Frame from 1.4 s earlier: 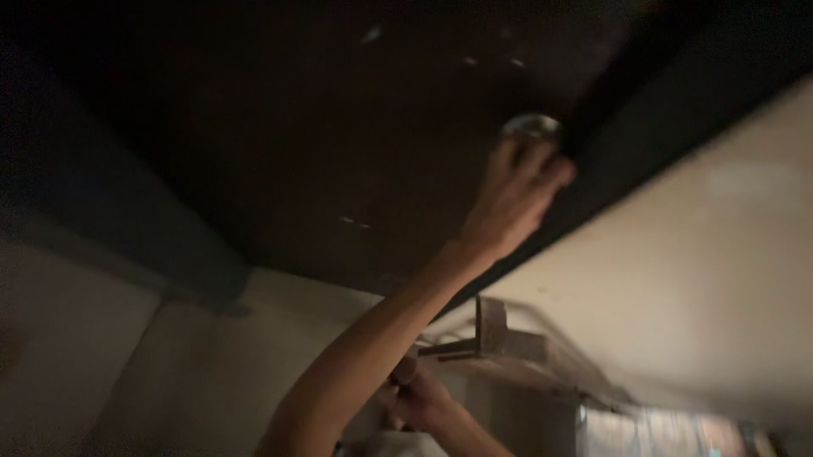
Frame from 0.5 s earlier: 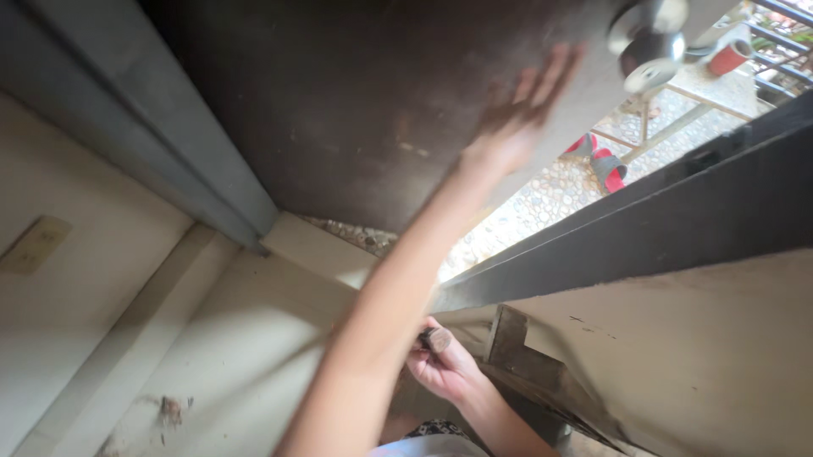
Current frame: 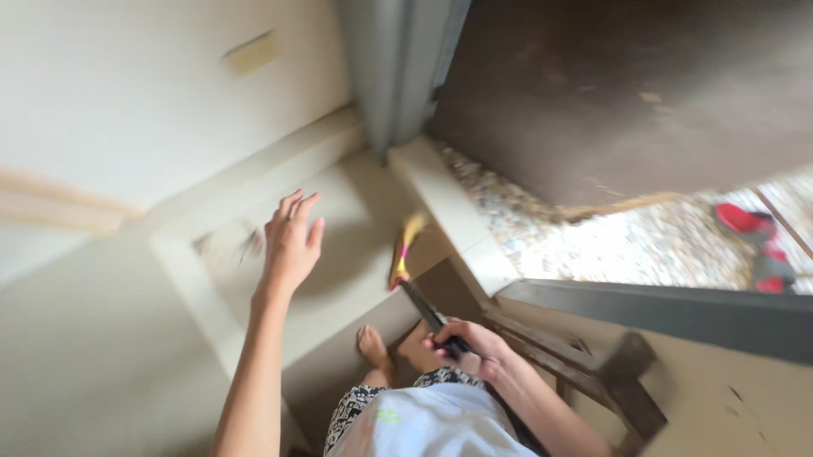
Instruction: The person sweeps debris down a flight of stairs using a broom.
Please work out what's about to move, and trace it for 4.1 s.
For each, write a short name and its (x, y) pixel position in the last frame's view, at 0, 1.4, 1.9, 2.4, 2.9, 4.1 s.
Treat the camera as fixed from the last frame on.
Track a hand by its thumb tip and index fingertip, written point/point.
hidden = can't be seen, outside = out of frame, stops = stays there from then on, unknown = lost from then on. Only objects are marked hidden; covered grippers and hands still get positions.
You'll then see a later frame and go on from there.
straw broom with black handle: (409, 289) (430, 281) (450, 293) (488, 323) (454, 245) (251, 158)
left hand: (320, 222)/(316, 195) (345, 277)/(346, 263) (354, 299)/(356, 284) (323, 309)/(327, 294) (277, 324)/(276, 306) (228, 310)/(222, 301)
right hand: (442, 334)/(438, 331) (504, 399)/(492, 347) (460, 399)/(473, 363) (502, 407)/(511, 379) (488, 328)/(494, 297) (351, 155)/(326, 135)

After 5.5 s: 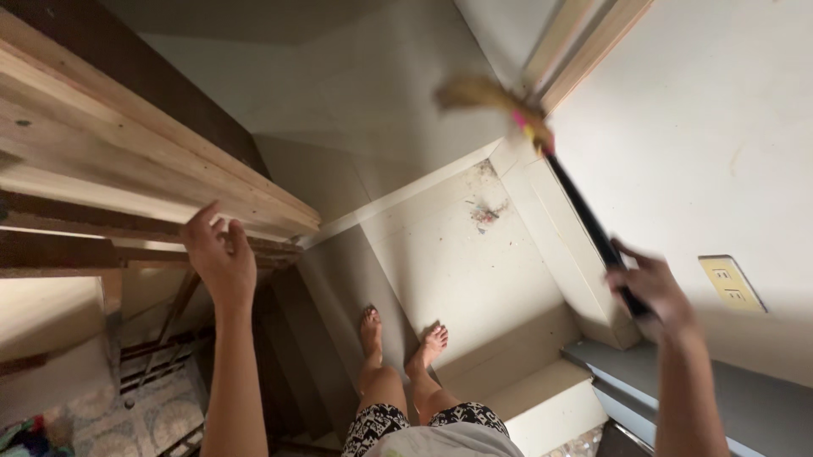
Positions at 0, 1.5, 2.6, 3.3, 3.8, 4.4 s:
straw broom with black handle: (551, 159) (453, 139) (552, 224) (561, 326) (563, 399) (515, 397)
left hand: (234, 220)/(216, 202) (271, 239)/(265, 228) (343, 252)/(342, 241) (341, 280)/(345, 265) (375, 305)/(381, 291) (387, 323)/(394, 312)
right hand: (610, 279)/(615, 244) (514, 216)/(507, 188) (576, 323)/(587, 299) outside/(597, 456) outside (449, 444)/(469, 440)

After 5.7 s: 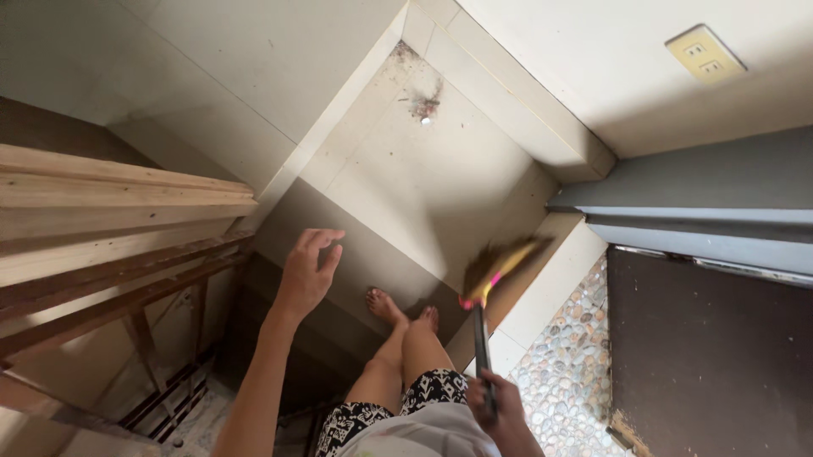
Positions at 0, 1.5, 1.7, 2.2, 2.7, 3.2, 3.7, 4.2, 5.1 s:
straw broom with black handle: (476, 308) (466, 74) (444, 98) (463, 126) (448, 124) (457, 75) (457, 79) (541, 183) (472, 86)
left hand: (339, 247)/(341, 234) (336, 145)/(334, 135) (344, 160)/(341, 151) (346, 154)/(342, 147) (350, 147)/(344, 136) (490, 134)/(496, 114) (496, 136)/(473, 138) (604, 211)/(589, 218) (517, 137)/(505, 116)
right hand: (482, 363)/(484, 373) (474, 147)/(479, 146) (491, 163)/(489, 166) (521, 213)/(510, 203) (460, 140)/(464, 142) (494, 135)/(492, 139) (478, 125)/(478, 126) (591, 227)/(582, 239) (490, 140)/(483, 147)

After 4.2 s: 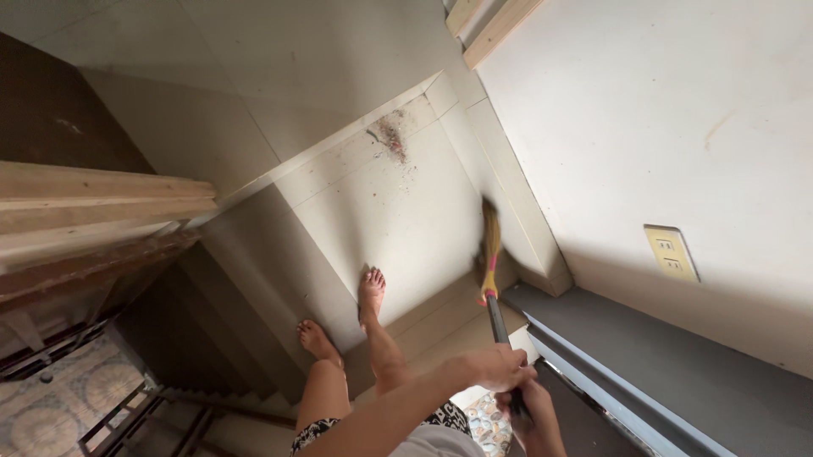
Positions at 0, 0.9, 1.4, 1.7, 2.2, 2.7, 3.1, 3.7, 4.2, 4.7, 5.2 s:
straw broom with black handle: (493, 305) (463, 189) (466, 182) (418, 229) (389, 232) (438, 209) (454, 205) (456, 173) (393, 276) (409, 241) (467, 360)
pile of dust and debris: (390, 137) (390, 137) (390, 137) (362, 172) (347, 178) (347, 225) stops
left hand: (533, 373)/(519, 367) (479, 280)/(476, 252) (476, 286)/(458, 278) (418, 285)/(406, 286) (361, 326)/(360, 311) (313, 337)/(310, 333) (322, 314)/(320, 309) (355, 291)/(350, 287) (356, 314)/(352, 307) (316, 340)/(317, 332) (330, 342)/(328, 336)
right hand: (520, 368)/(509, 376) (461, 246)/(453, 248) (463, 244)/(466, 244) (462, 327)/(461, 298) (404, 314)/(408, 292) (420, 260)/(422, 262) (431, 257)/(432, 259) (419, 218)/(425, 217) (402, 382)/(415, 346) (384, 314)/(387, 314) outside

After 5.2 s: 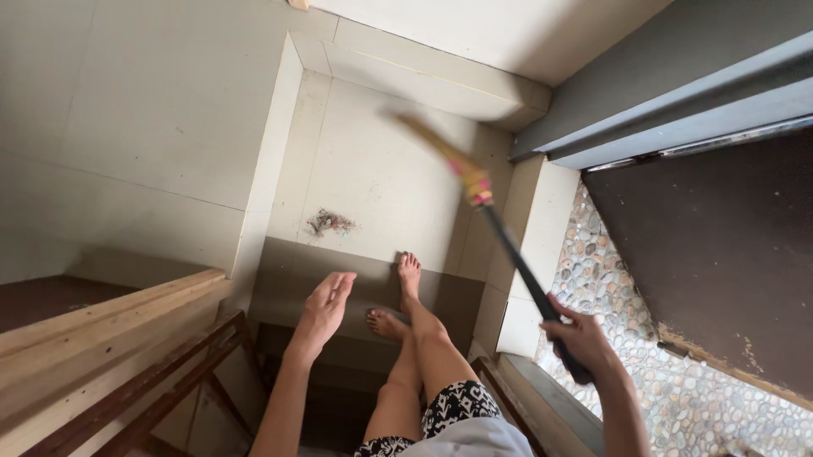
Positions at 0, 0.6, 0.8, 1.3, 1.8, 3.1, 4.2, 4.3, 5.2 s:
straw broom with black handle: (488, 209) (431, 250) (488, 273) (375, 276) (408, 320) (359, 207) (328, 239) (313, 241) (364, 252)
pile of dust and debris: (329, 222) (329, 222) (329, 222) (329, 222) (329, 222) (303, 222) (362, 279) stops
left hand: (349, 276)/(352, 278) (451, 331)/(438, 298) (494, 368)/(491, 350) (407, 339)/(396, 354) (426, 342)/(425, 343) (412, 237)/(408, 241) (436, 288)/(422, 291) (429, 296)/(420, 299) (422, 340)/(419, 337)
right hand: (542, 321)/(548, 293) (462, 364)/(468, 338) (484, 372)/(488, 360) (406, 374)/(402, 358) (424, 338)/(402, 333) (477, 232)/(462, 224) (446, 248)/(414, 229) (414, 243)/(384, 226) (470, 211)/(432, 204)

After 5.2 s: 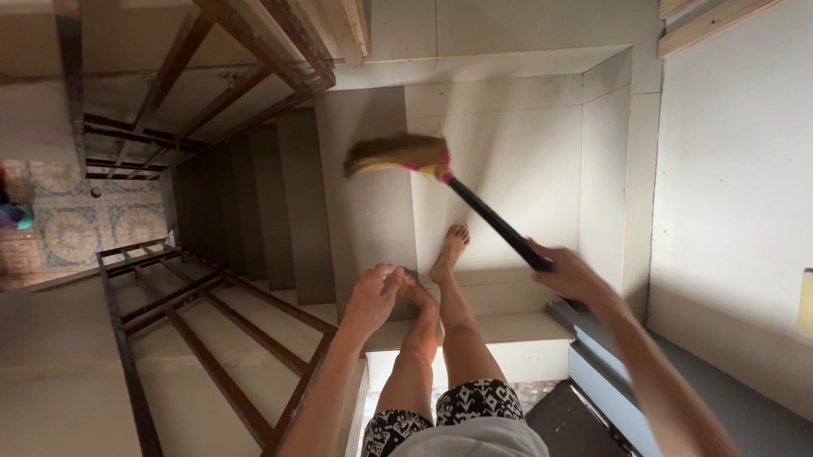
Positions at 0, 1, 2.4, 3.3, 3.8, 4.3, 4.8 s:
straw broom with black handle: (453, 183) (525, 236) (449, 273) (458, 174) (578, 285) (579, 322) (519, 336)
left hand: (401, 271)/(396, 267) (434, 269)/(426, 266) (463, 290)/(457, 285) (429, 250)/(418, 257) (524, 246)/(503, 248) (540, 207)/(511, 208) (578, 226)/(542, 224)
right hand: (538, 277)/(528, 236) (578, 397)/(585, 365) (457, 397)/(455, 373) (441, 262)/(439, 247) (539, 359)/(538, 347) (532, 431)/(537, 414) (490, 445)/(492, 424)

